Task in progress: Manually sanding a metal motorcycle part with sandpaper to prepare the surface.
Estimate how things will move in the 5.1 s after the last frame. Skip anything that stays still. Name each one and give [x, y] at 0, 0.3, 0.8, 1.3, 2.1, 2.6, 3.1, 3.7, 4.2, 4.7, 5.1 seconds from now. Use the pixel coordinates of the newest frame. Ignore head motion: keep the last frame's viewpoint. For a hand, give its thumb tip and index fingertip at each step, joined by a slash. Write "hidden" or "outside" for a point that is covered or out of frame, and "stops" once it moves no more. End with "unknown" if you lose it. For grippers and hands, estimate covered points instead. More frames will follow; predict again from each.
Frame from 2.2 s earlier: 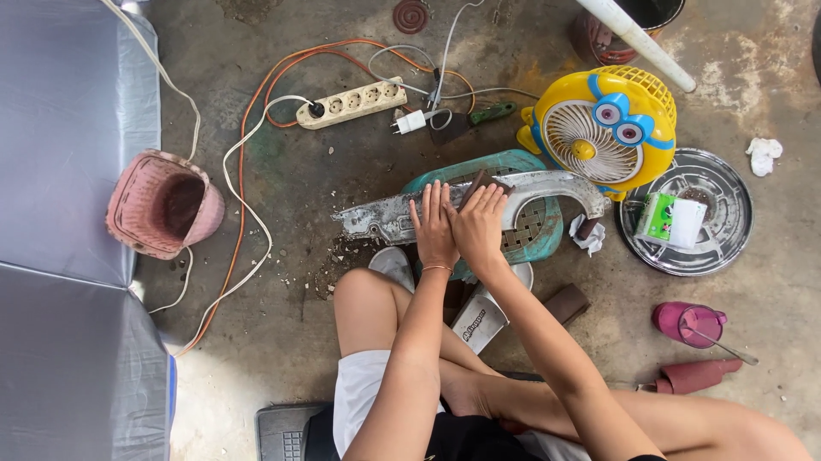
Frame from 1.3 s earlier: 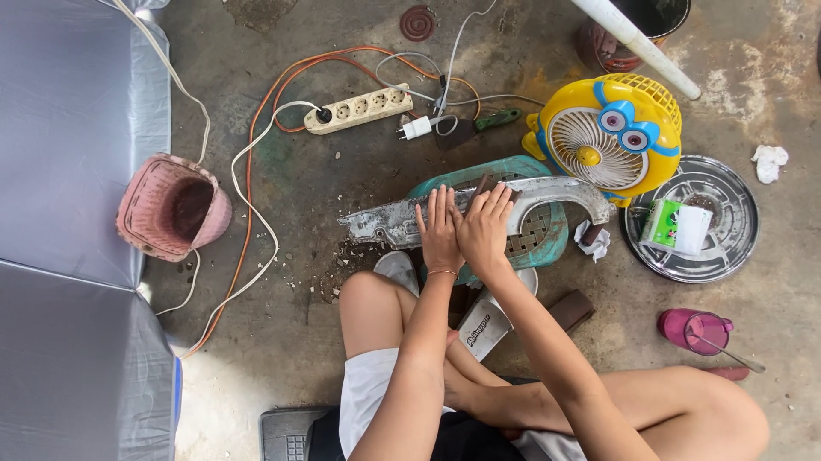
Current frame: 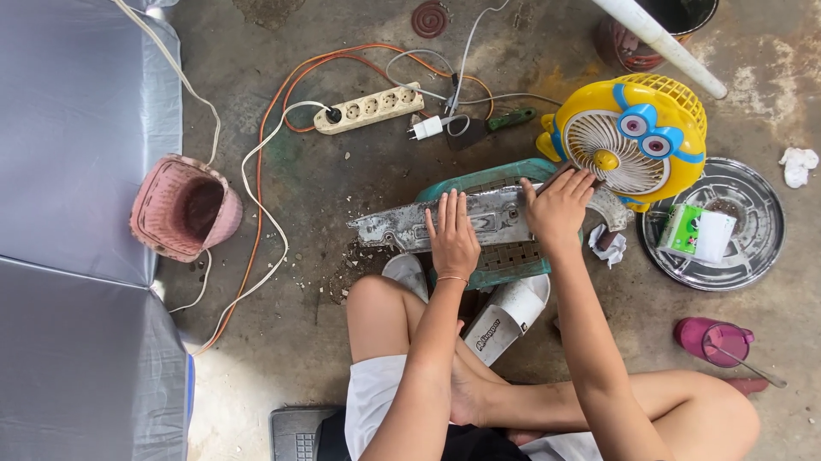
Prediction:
folded brown sandpaper: [562, 181] [498, 187] [558, 180] [501, 193] [545, 195] [513, 202] [542, 193] [512, 207] [564, 183] [496, 209] [533, 191]
right hand: [520, 181]/[574, 172] [457, 205]/[493, 185] [520, 185]/[562, 174] [459, 215]/[493, 190] [511, 198]/[553, 185] [481, 219]/[516, 197] [512, 210]/[551, 186] [487, 229]/[491, 206] [535, 192]/[572, 179] [465, 232]/[497, 208] [503, 202]/[540, 192]

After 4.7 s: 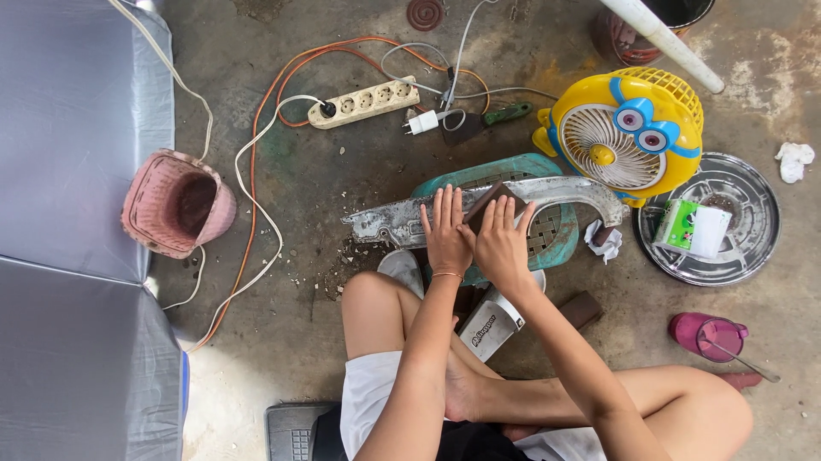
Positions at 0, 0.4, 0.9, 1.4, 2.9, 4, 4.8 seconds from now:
folded brown sandpaper: [491, 204] [529, 186] [529, 185] [532, 184] [541, 165] [563, 182] [564, 181]
right hand: [459, 227]/[492, 203] [498, 197]/[535, 187] [486, 202]/[529, 189] [497, 201]/[534, 188] [531, 172]/[548, 161] [556, 188]/[561, 186] [555, 198]/[562, 184]

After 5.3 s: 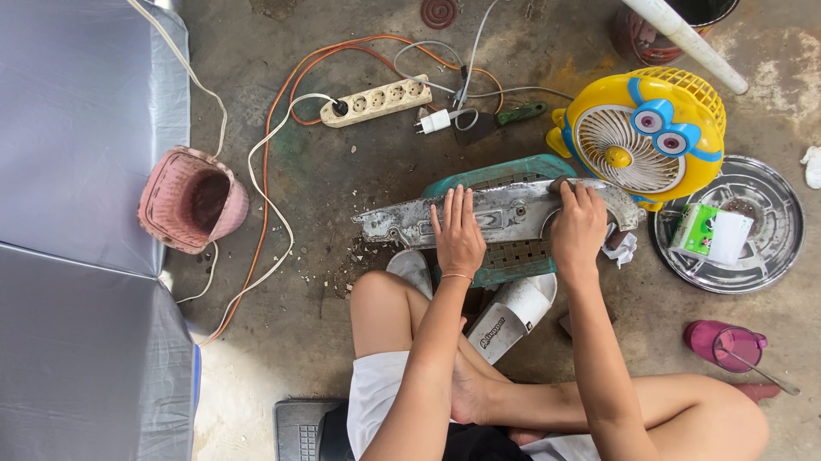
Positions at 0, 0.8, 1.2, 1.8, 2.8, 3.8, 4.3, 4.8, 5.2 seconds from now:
folded brown sandpaper: [568, 187] [572, 181] [496, 195] [558, 185] [558, 184] [529, 186] [499, 198] [503, 193] [519, 184]
right hand: [568, 204]/[564, 185] [571, 189]/[564, 175] [496, 217]/[477, 202] [558, 197]/[544, 182] [555, 194]/[545, 181] [533, 200]/[519, 183] [505, 217]/[485, 201] [510, 217]/[485, 197] [529, 204]/[500, 192]

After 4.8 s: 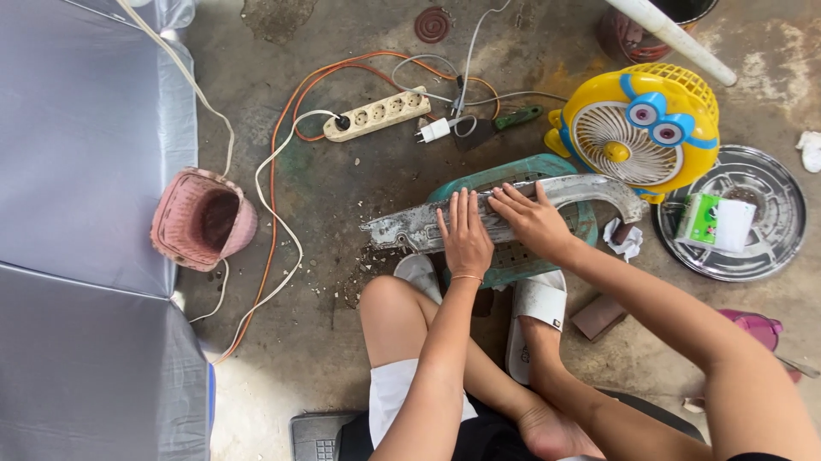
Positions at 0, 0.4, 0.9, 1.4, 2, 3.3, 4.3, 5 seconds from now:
folded brown sandpaper: [504, 195] [520, 185] [494, 187] [560, 175] [592, 177] [503, 190] [503, 189] [576, 178]
right hand: [513, 218]/[487, 200] [531, 204]/[502, 194] [497, 207]/[475, 192] [564, 190]/[548, 173] [598, 198]/[583, 172] [510, 214]/[485, 196] [507, 210]/[486, 193] [582, 194]/[566, 173]

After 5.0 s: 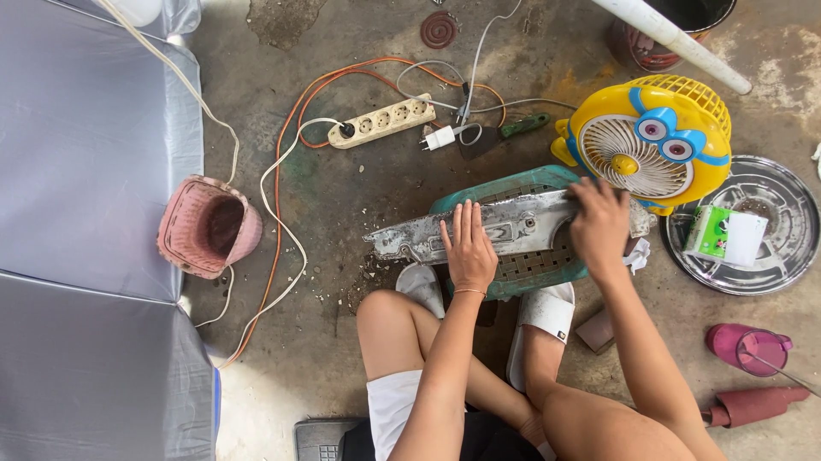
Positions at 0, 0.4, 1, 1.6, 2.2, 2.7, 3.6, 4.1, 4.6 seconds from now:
folded brown sandpaper: [581, 191] [517, 201] [559, 193] [601, 192] [504, 203] [598, 189] [602, 192] [599, 191] [540, 195]
right hand: [587, 207]/[570, 186] [522, 222]/[499, 203] [563, 209]/[541, 189] [606, 207]/[594, 184] [509, 225]/[488, 207] [606, 207]/[592, 184] [606, 207]/[595, 185] [603, 209]/[593, 186] [545, 217]/[523, 195]

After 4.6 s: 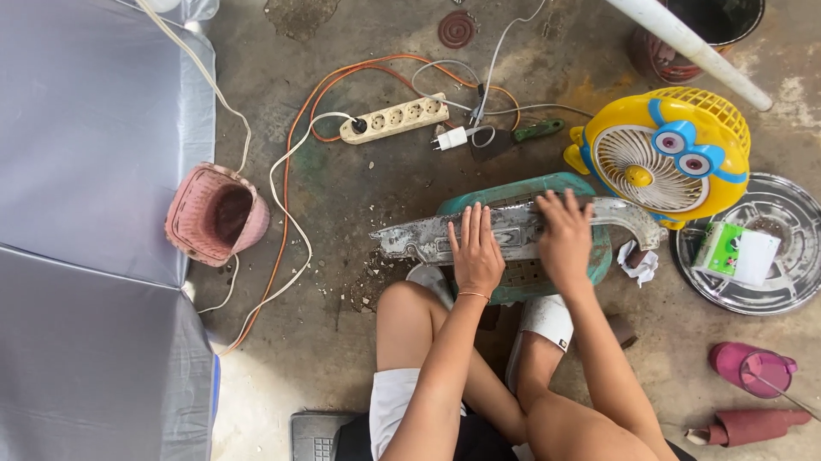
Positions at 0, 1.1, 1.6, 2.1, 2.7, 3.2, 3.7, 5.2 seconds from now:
folded brown sandpaper: [552, 201] [511, 207] [611, 199] [512, 208] [595, 200] [523, 205] [612, 199] [523, 206]
right hand: [556, 224]/[534, 200] [516, 228]/[495, 210] [615, 216]/[604, 193] [519, 233]/[497, 210] [602, 218]/[587, 194] [527, 229]/[506, 206] [616, 219]/[603, 193] [527, 226]/[507, 207]

